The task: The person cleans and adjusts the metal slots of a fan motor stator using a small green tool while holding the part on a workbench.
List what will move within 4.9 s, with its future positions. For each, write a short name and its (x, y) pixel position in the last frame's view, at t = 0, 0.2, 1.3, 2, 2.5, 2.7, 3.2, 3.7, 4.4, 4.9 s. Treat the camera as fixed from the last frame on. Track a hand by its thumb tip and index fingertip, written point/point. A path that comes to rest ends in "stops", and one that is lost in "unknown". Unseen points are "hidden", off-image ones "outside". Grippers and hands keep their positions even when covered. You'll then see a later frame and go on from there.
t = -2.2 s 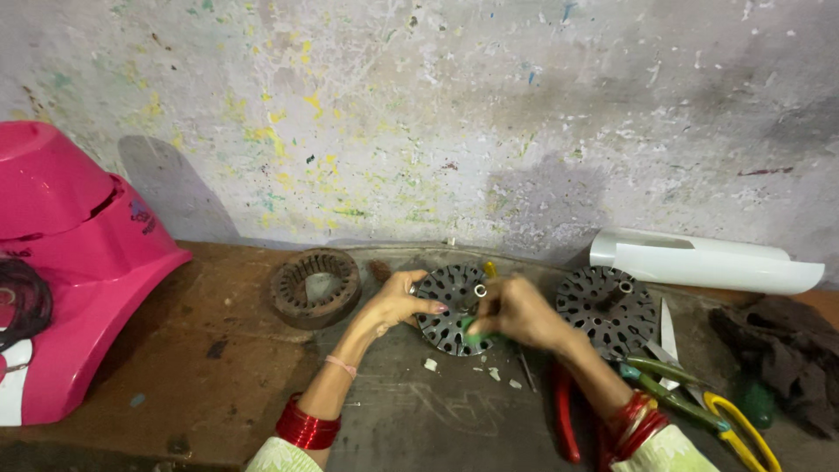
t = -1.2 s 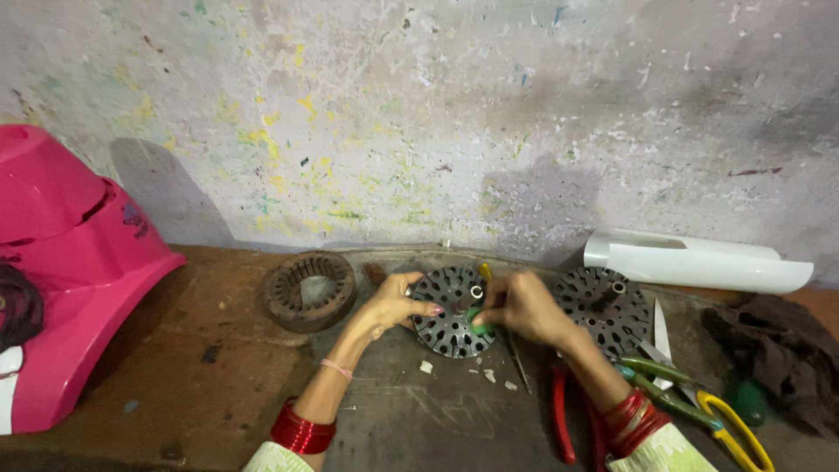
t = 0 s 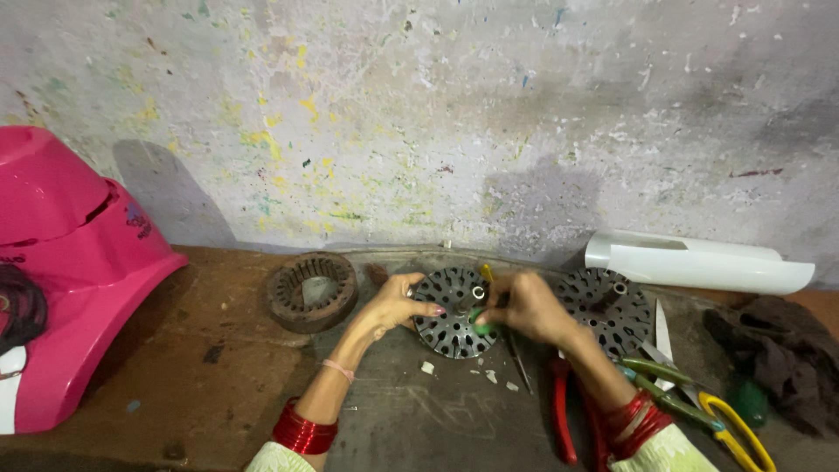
small green abrasive piece: (481, 323) (474, 327) (465, 339) (477, 324) (470, 331) (482, 314) (481, 319) (472, 333) (481, 316) (464, 341)
left hand: (439, 315)/(436, 286) (439, 315)/(427, 278) (434, 309)/(418, 279) (441, 310)/(423, 275) (438, 310)/(425, 281) (435, 308)/(420, 279) (437, 311)/(420, 277) (436, 312)/(431, 288) (439, 310)/(421, 276) (438, 311)/(435, 289)
right hand: (480, 319)/(490, 316) (473, 321)/(483, 317) (468, 332)/(480, 325) (475, 321)/(483, 316) (472, 324)/(484, 320) (480, 316)/(490, 310) (477, 313)/(486, 311) (472, 321)/(481, 315) (478, 313)/(489, 311) (469, 331)/(480, 325)

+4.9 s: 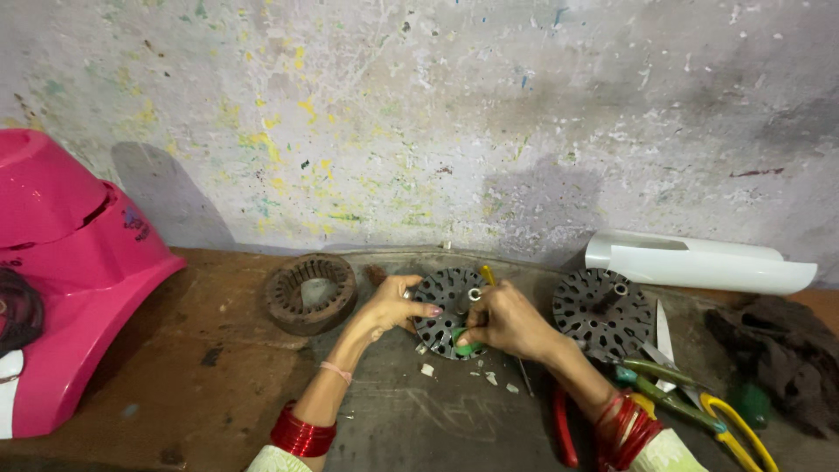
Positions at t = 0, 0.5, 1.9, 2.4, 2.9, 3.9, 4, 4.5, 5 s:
small green abrasive piece: (464, 342) (471, 332) (482, 319) (473, 329) (464, 343) (480, 322) (485, 314) (482, 321) (471, 336)
left hand: (437, 313)/(434, 290) (436, 313)/(418, 277) (440, 312)/(426, 279) (436, 312)/(433, 289) (435, 314)/(431, 290) (436, 311)/(425, 281) (435, 309)/(433, 288) (436, 311)/(419, 279) (438, 311)/(425, 281)
right hand: (469, 333)/(479, 326) (468, 326)/(477, 319) (482, 319)/(496, 312) (472, 324)/(482, 317) (466, 340)/(479, 331) (478, 316)/(488, 312) (483, 316)/(503, 303) (480, 313)/(491, 309) (469, 324)/(485, 321)

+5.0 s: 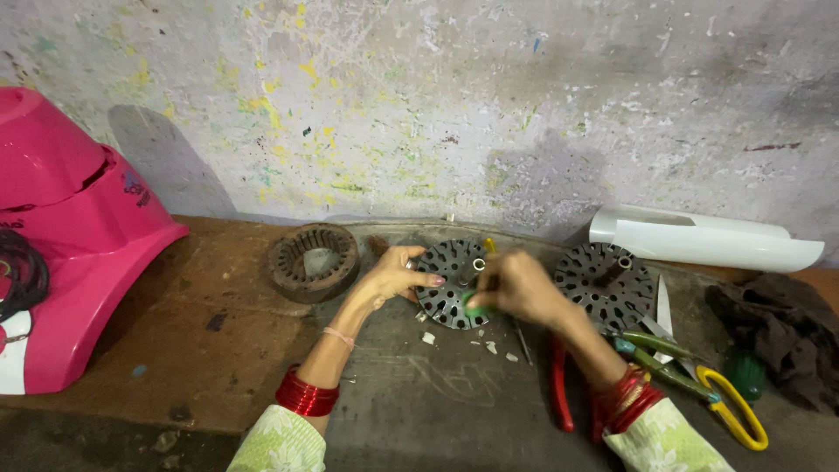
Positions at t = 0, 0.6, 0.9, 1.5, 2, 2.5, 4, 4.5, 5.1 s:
small green abrasive piece: (473, 305) (487, 282) (480, 286) (488, 273) (486, 275) (494, 265) (520, 232) (494, 247) (483, 274)
left hand: (440, 281)/(428, 252) (438, 281)/(425, 252) (439, 281)/(424, 250) (442, 281)/(424, 246) (440, 282)/(430, 254) (444, 281)/(427, 247) (433, 295)/(423, 249) (430, 266)/(420, 241) (439, 275)/(431, 245)
right hand: (472, 294)/(487, 292) (486, 280)/(497, 273) (482, 281)/(497, 276) (493, 267)/(500, 260) (491, 268)/(498, 263) (498, 264)/(506, 262) (519, 229)/(531, 234) (500, 250)/(509, 251) (488, 270)/(505, 268)

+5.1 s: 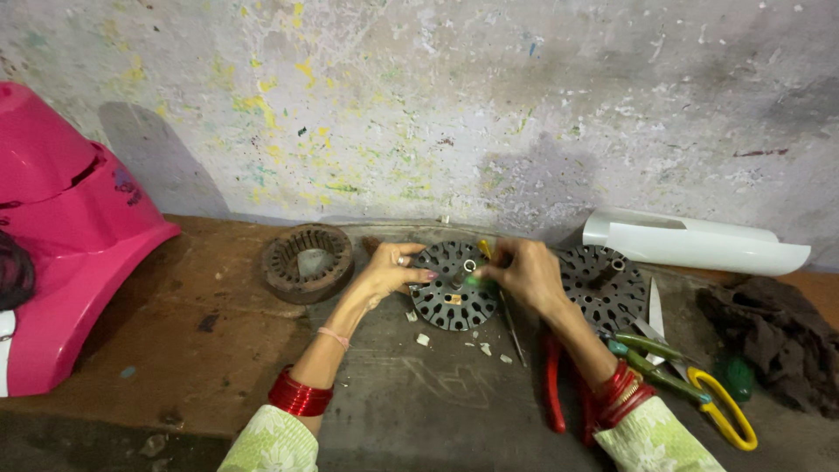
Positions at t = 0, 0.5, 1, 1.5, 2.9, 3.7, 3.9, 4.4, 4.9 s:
slotted metal fan stator with shaft: (452, 285) (452, 284) (454, 285) (453, 284) (453, 285) (457, 280) (448, 264) (457, 257) (458, 260)
small green abrasive piece: (477, 277) (486, 260) (483, 273) (487, 276) (488, 271) (511, 234) (508, 234) (502, 228) (495, 230)
left hand: (433, 277)/(426, 248) (431, 277)/(422, 247) (434, 279)/(429, 249) (434, 278)/(423, 244) (433, 279)/(423, 246) (441, 260)/(426, 248) (431, 242)/(428, 231) (454, 260)/(443, 241) (468, 266)/(459, 238)
right hand: (482, 273)/(499, 271) (486, 267)/(504, 264) (486, 273)/(504, 267) (489, 279)/(507, 276) (492, 277)/(513, 271) (514, 232)/(512, 238) (513, 234)/(512, 235) (510, 235)/(509, 232) (503, 240)/(503, 234)

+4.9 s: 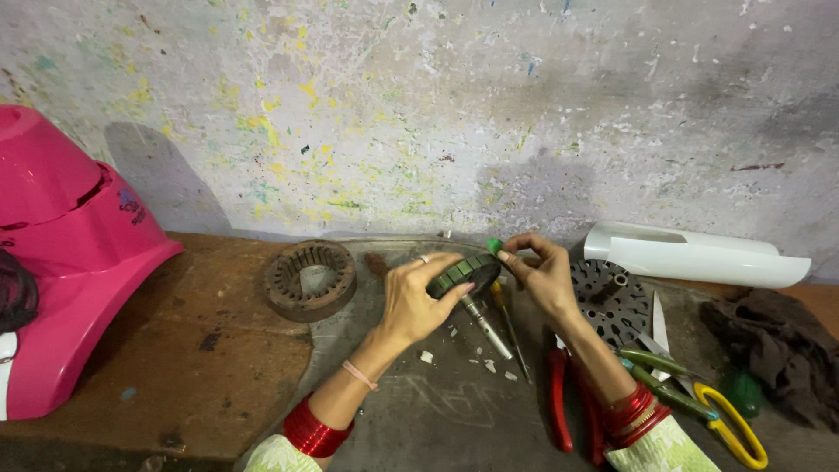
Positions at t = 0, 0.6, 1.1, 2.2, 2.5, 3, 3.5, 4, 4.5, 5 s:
slotted metal fan stator with shaft: (460, 278) (455, 273) (459, 282) (449, 269) stops
small green abrasive piece: (496, 246) (503, 234) (486, 239) (479, 240) (474, 241) (465, 253) (470, 246) (459, 254) (453, 259) (471, 243)
left hand: (469, 284)/(460, 256) (457, 277)/(453, 262) (472, 285)/(470, 261) (456, 275)/(451, 253) stops
right hand: (503, 257)/(504, 250) (512, 260)/(507, 243) (491, 263)/(487, 243) (487, 264)/(481, 242) (486, 268)/(476, 247) (476, 274)/(467, 257) (482, 270)/(469, 256) (476, 281)/(461, 259) (472, 284)/(455, 266) (479, 278)/(471, 248)

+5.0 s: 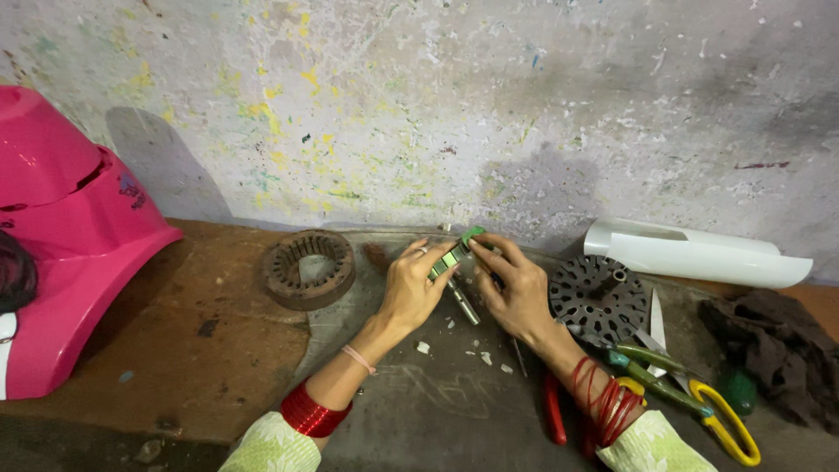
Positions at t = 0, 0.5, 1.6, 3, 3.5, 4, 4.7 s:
small green abrasive piece: (472, 236) (457, 248) (468, 242) (477, 234) (468, 237) (442, 259) (476, 232)
right hand: (479, 270)/(471, 241) (473, 278)/(456, 255) (485, 272)/(467, 251) (492, 274)/(474, 240) (491, 281)/(471, 245) (473, 301)/(444, 265) (492, 279)/(473, 238)

